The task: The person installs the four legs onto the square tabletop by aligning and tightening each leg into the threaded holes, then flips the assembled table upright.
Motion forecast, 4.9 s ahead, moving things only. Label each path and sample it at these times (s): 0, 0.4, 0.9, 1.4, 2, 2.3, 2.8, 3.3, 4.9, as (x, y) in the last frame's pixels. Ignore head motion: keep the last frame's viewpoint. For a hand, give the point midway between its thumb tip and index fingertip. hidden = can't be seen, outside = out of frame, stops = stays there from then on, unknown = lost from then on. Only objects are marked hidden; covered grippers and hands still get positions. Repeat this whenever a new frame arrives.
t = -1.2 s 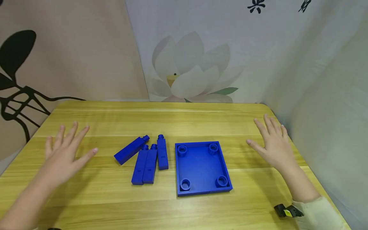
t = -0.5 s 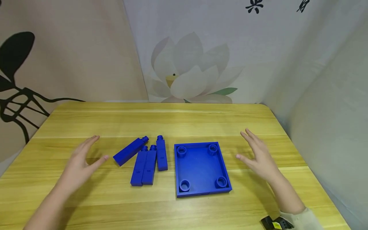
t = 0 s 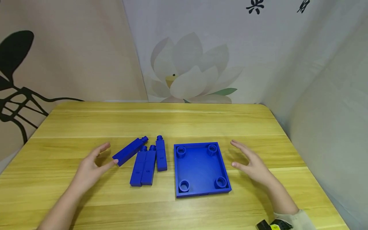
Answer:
blue square table leg: (129, 151) (129, 151) (129, 151) (129, 151) (128, 150) (125, 148) (127, 146) (133, 143) (176, 140)
left hand: (110, 151) (115, 154) (117, 157) (118, 159) (115, 157) (112, 156) (112, 153) (117, 149) (166, 133)
right hand: (228, 153) (223, 158) (221, 161) stops

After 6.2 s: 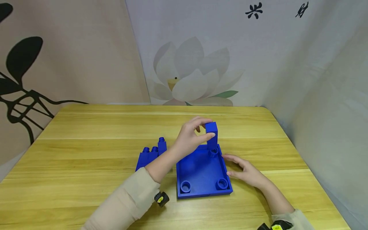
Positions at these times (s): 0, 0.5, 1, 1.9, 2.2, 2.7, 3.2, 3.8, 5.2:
blue square table leg: (212, 136) (216, 138) (217, 139) (218, 142) stops
left hand: (210, 127) (216, 129) (218, 131) (220, 134) stops

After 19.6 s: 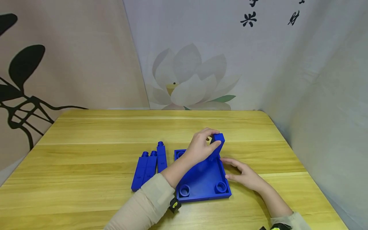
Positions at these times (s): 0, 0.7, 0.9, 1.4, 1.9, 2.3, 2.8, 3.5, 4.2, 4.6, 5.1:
left hand: (217, 137) (219, 137) (220, 138) (220, 137) (217, 137) (208, 137) (191, 143) (166, 154) (144, 160) (138, 166) (139, 176)

